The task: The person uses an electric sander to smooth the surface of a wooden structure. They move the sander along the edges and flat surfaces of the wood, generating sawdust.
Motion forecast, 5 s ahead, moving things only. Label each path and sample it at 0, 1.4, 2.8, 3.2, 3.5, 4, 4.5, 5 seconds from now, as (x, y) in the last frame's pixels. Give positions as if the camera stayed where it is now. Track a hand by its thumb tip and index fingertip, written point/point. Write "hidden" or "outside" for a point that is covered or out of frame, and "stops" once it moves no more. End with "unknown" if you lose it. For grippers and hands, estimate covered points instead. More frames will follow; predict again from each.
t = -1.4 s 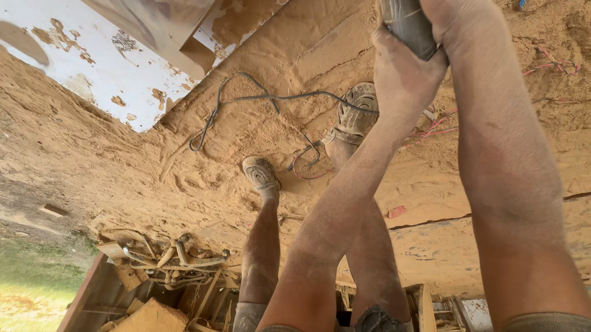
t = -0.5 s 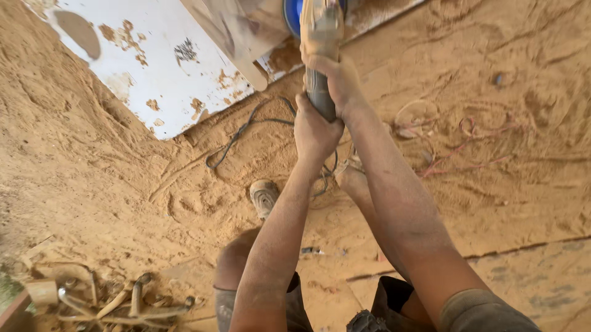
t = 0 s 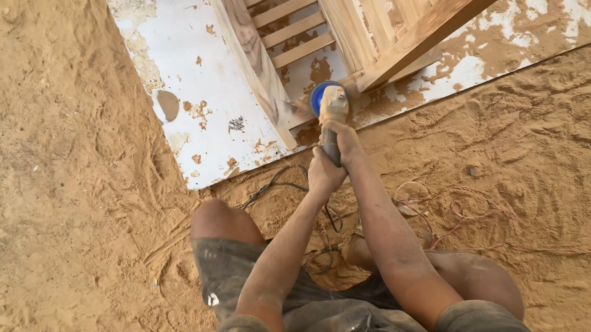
electric sander with blue disc and power cord: (331, 118) (267, 118) (286, 134) (306, 145) (292, 144) (310, 141) (266, 129) (287, 154)
left hand: (345, 166)/(322, 154) (283, 167)/(260, 149) (286, 190)/(272, 165) (298, 194)/(287, 169) (293, 196)/(277, 173) (300, 192)/(289, 165) (273, 184)/(257, 164) (286, 208)/(272, 185)
right hand: (323, 121)/(321, 124) (253, 116)/(257, 121) (276, 130)/(279, 133) (298, 136)/(297, 140) (286, 139)/(285, 145) (304, 133)/(303, 138) (259, 130)/(263, 132) (279, 153)/(281, 158)

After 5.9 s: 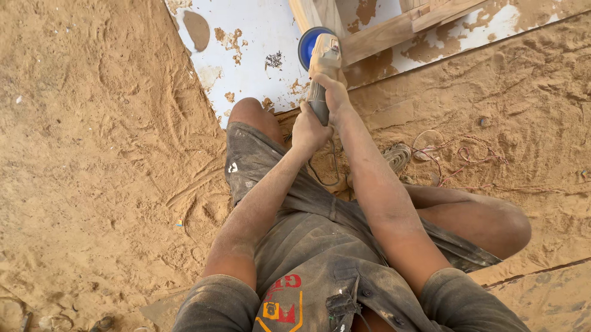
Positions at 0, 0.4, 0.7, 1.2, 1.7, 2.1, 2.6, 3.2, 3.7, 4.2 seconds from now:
electric sander with blue disc and power cord: (322, 72) (340, 109) (340, 122) (352, 94) (361, 80) (326, 104) (326, 81) (376, 73) (332, 94) (331, 63)
left hand: (330, 128)/(309, 111) (341, 158)/(321, 137) (343, 170)/(323, 151) (360, 141)/(337, 122) (365, 130)/(343, 110) (337, 152)/(313, 138) (334, 131)/(310, 116) (367, 122)/(349, 100) (344, 140)/(320, 128) (335, 135)/(311, 125)
right hand: (314, 72)/(312, 75) (332, 109)/(329, 112) (333, 126)/(330, 126) (345, 92)/(341, 96) (355, 75)/(350, 78) (320, 107)/(316, 111) (319, 81)/(316, 84) (369, 64)/(363, 68) (324, 96)/(320, 99) (324, 75)/(326, 64)

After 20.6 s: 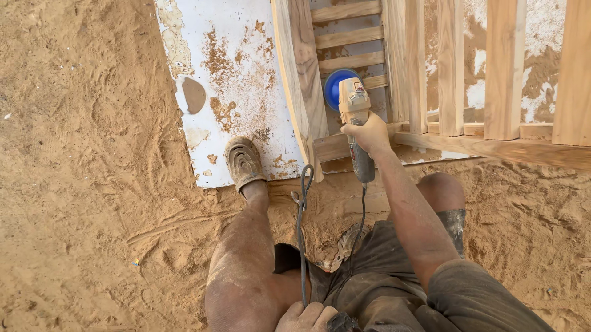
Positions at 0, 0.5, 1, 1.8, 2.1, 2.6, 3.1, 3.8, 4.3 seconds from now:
electric sander with blue disc and power cord: (356, 120) (360, 132) (363, 131) (379, 126) (346, 142) (308, 207) (247, 160) (224, 169) (201, 191)
right hand: (345, 129)/(352, 120) (350, 139)/(358, 130) (350, 139)/(358, 129) (364, 117)/(351, 115) (326, 124)/(298, 127) (289, 169)/(261, 189) (329, 238)/(329, 207) (325, 266)/(325, 231) outside/(272, 291)

